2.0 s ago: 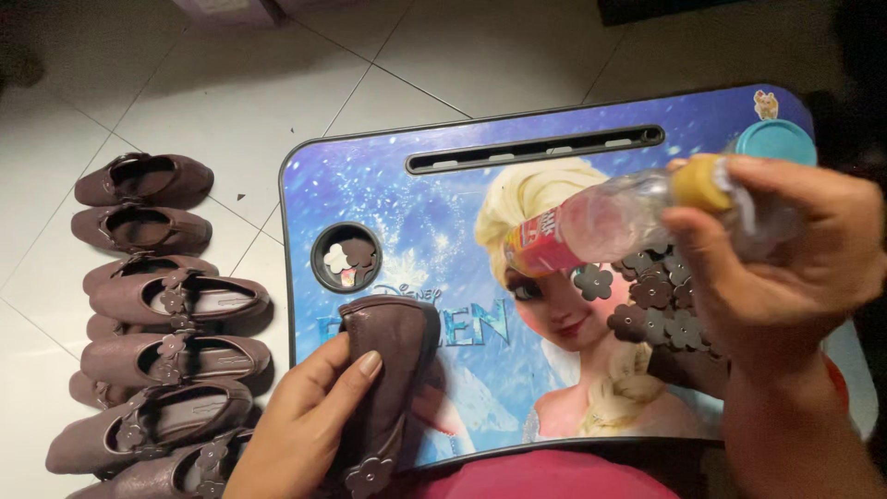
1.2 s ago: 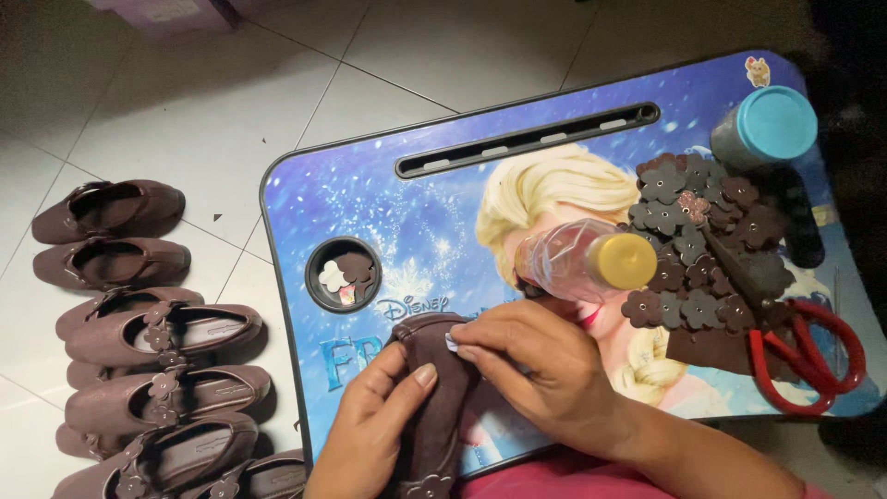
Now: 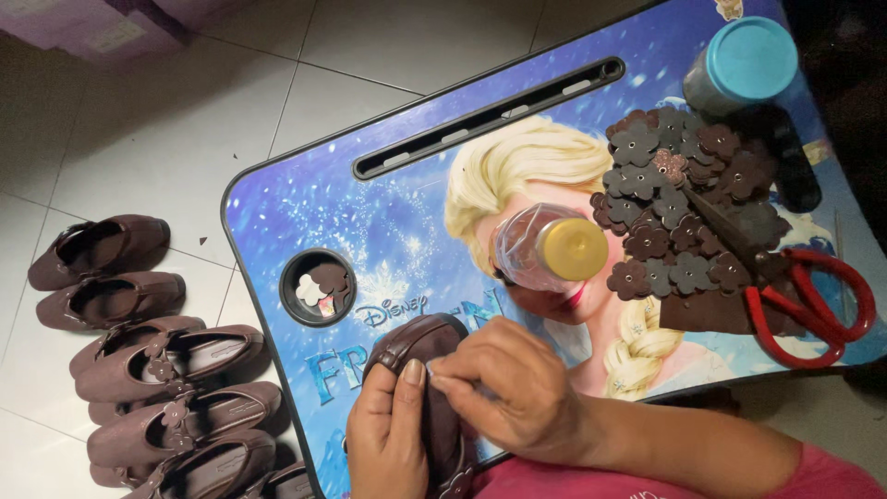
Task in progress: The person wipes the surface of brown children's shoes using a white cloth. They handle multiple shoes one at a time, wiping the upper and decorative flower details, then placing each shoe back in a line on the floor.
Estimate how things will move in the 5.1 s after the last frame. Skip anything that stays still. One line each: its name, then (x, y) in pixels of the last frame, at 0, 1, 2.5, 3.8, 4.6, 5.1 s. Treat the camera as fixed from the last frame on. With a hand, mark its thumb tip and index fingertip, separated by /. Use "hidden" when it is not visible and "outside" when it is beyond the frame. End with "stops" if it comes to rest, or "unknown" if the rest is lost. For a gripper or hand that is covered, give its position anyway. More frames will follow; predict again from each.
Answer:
small white cloth: (431, 369) (431, 367) (533, 382) (548, 399) (529, 406) (528, 367)
brown shoe with flower strap: (430, 402) (425, 401) (480, 434) (491, 437) (491, 433) (502, 432)
left hand: (413, 367)/(427, 332) (407, 369)/(422, 337) (496, 367)/(517, 386) (496, 377)/(508, 408) (490, 372)/(501, 402) (493, 378)/(494, 400)
right hand: (444, 360)/(450, 348) (442, 367)/(447, 356) (554, 395)/(535, 373) (565, 409)/(555, 390) (542, 400)/(535, 382) (541, 372)/(536, 350)

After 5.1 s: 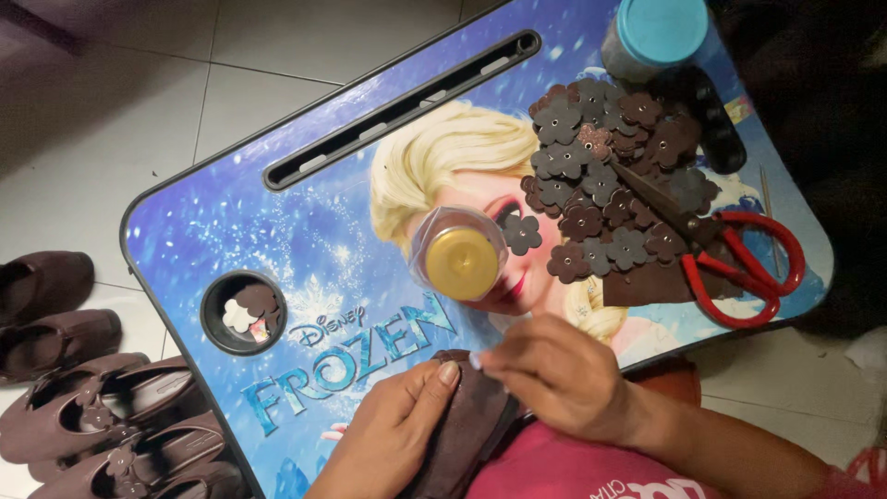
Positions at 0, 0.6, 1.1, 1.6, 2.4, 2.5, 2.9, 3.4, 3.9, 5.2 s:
small white cloth: (477, 360) (510, 348) (496, 376) (445, 429) (426, 427) (423, 427) (412, 426) (398, 393) outside outside
brown shoe with flower strap: (464, 427) (465, 418) (344, 378) (334, 386) (337, 422) (331, 420) (348, 418) (341, 430) outside outside
left hand: (448, 374)/(455, 395) (480, 437)/(469, 405) (419, 489)/(432, 443) (485, 478)/(439, 438) (468, 490)/(445, 435) (471, 491)/(457, 439) outside/(460, 446) (447, 497)/(423, 435) outside/(140, 488) outside/(131, 472)
right hand: (492, 363)/(482, 343) (525, 353)/(514, 338) (494, 364)/(488, 348) (465, 431)/(453, 425) (414, 467)/(394, 454) (422, 479)/(402, 469) (430, 429)/(413, 421) (412, 386)/(396, 381) (351, 482)/(322, 477) outside

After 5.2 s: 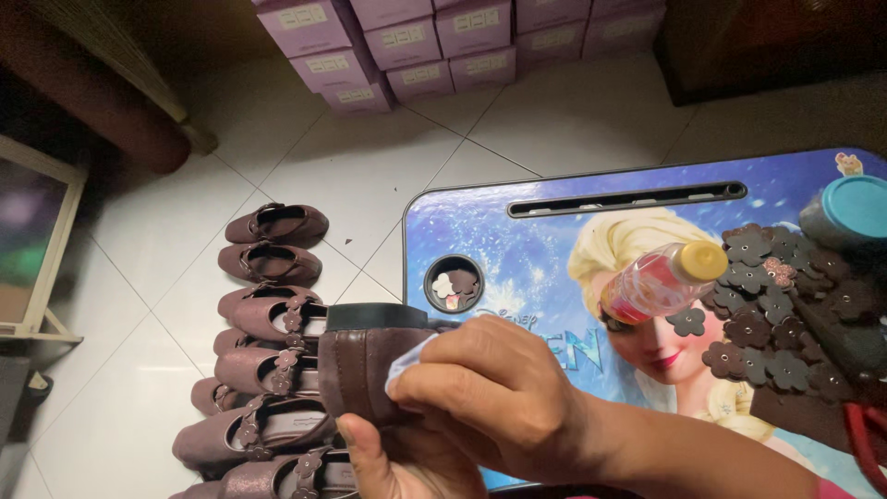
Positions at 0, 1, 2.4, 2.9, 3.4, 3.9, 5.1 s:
small white cloth: (407, 366) (378, 358) (502, 375) (611, 409) (628, 467) (619, 481) outside
brown shoe with flower strap: (377, 367) (404, 333) (367, 301) (460, 352) (487, 388) (487, 394) (520, 376)
left hand: (341, 423)/(373, 349) (385, 378)/(389, 329) (304, 313)/(309, 281) (513, 438)/(492, 357) (541, 498)/(555, 461) outside/(552, 486) (496, 390)/(457, 344)
right hand: (427, 395)/(424, 375) (382, 358)/(369, 336) (509, 380)/(502, 363) (615, 406)/(609, 388) (627, 452)/(617, 434) (619, 468)/(602, 453) (651, 481)/(649, 471)

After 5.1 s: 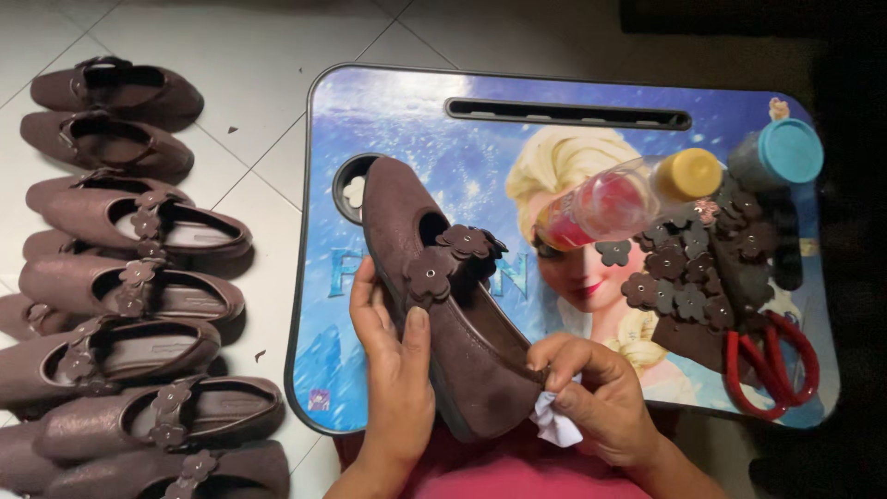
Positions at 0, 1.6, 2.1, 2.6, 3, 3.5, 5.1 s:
small white cloth: (556, 419) (776, 416) (782, 181) hidden hidden hidden (784, 296)
brown shoe with flower strap: (441, 298) outside outside hidden hidden hidden hidden
brown shoe with flower strap: (161, 420) (161, 420) (161, 420) (161, 420) (161, 420) (119, 421) (302, 258)
brown shoe with flower strap: (180, 478) (180, 478) (180, 478) (180, 478) (180, 478) (180, 478) (156, 273)
right hand: (557, 400)/(554, 391) (771, 402)/(817, 413) (799, 156)/(818, 162) (446, 276)/(421, 269) (433, 293)/(384, 300) (456, 296)/(411, 305) (588, 288)/(597, 247)

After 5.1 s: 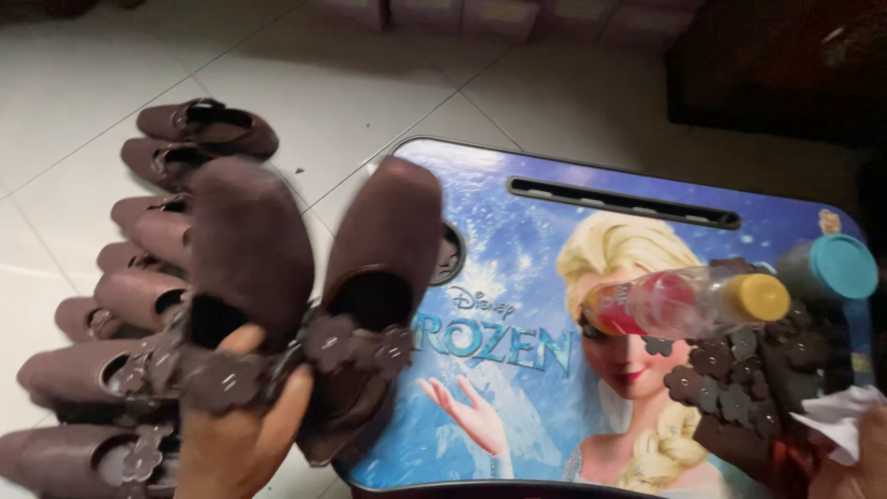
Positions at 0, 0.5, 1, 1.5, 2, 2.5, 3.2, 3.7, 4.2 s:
plastic bottle with yellow cap: (679, 302) (679, 302) (679, 302) (681, 315) (680, 316) (697, 333) (720, 279) (728, 284) (728, 284)
small white cloth: (840, 419) (739, 434) (779, 345) (761, 354) (794, 377) (807, 361) (812, 281) (556, 369) (522, 358)
brown shoe with flower strap: (367, 312) (504, 261) (499, 265) (499, 265) (499, 265) (484, 267) (476, 348) stops
brown shoe with flower strap: (243, 312) (444, 204) (442, 206) (435, 210) (453, 223) stops
left hand: (302, 385)/(296, 369) (452, 257)/(419, 249) (404, 266)/(402, 242) (388, 271)/(394, 243) (434, 308)/(430, 272) (459, 346)/(462, 326) (462, 419)/(450, 380) (482, 354)/(496, 349) (469, 353)/(475, 370)
right hand: (631, 375)/(644, 336) (747, 438)/(762, 399) (802, 367)/(826, 334) (762, 327)/(780, 301) (710, 334)/(795, 308) (876, 324)/(867, 315) (787, 291)/(834, 259) (572, 391)/(571, 361) (519, 380)/(524, 353)

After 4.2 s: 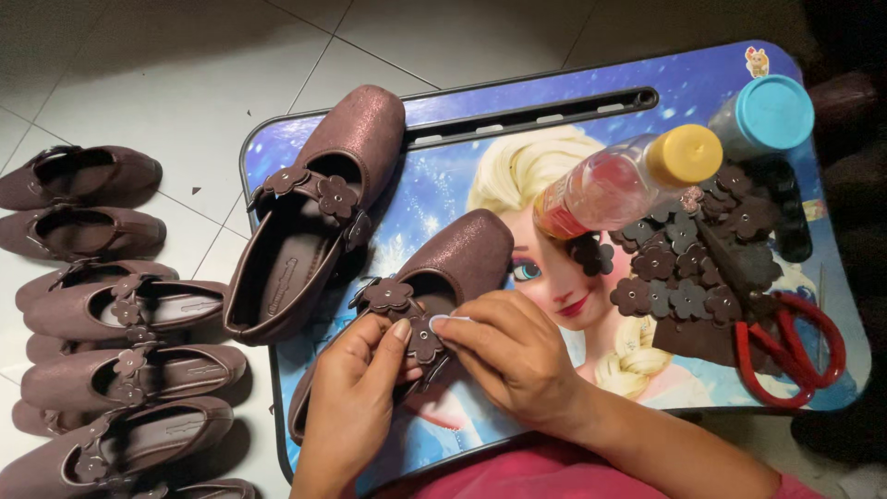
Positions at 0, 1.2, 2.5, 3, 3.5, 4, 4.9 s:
small white cloth: (446, 323) (471, 312) (527, 301) (469, 333) (469, 372) (473, 373) (451, 380)
brown shoe with flower strap: (409, 319) (403, 323) (415, 342) (414, 348) (426, 360) (424, 406) (429, 424)
left hand: (403, 329)/(417, 342) (460, 360)/(415, 357) (436, 403)/(431, 394) (419, 337)/(409, 352) (429, 376)/(454, 356) (445, 421)/(461, 411) (453, 442)/(475, 418)
right hand: (452, 344)/(443, 321) (482, 329)/(469, 309) (537, 311)/(540, 294) (483, 347)/(474, 329) (486, 383)/(475, 364) (495, 377)/(485, 362) (474, 387)/(459, 368)

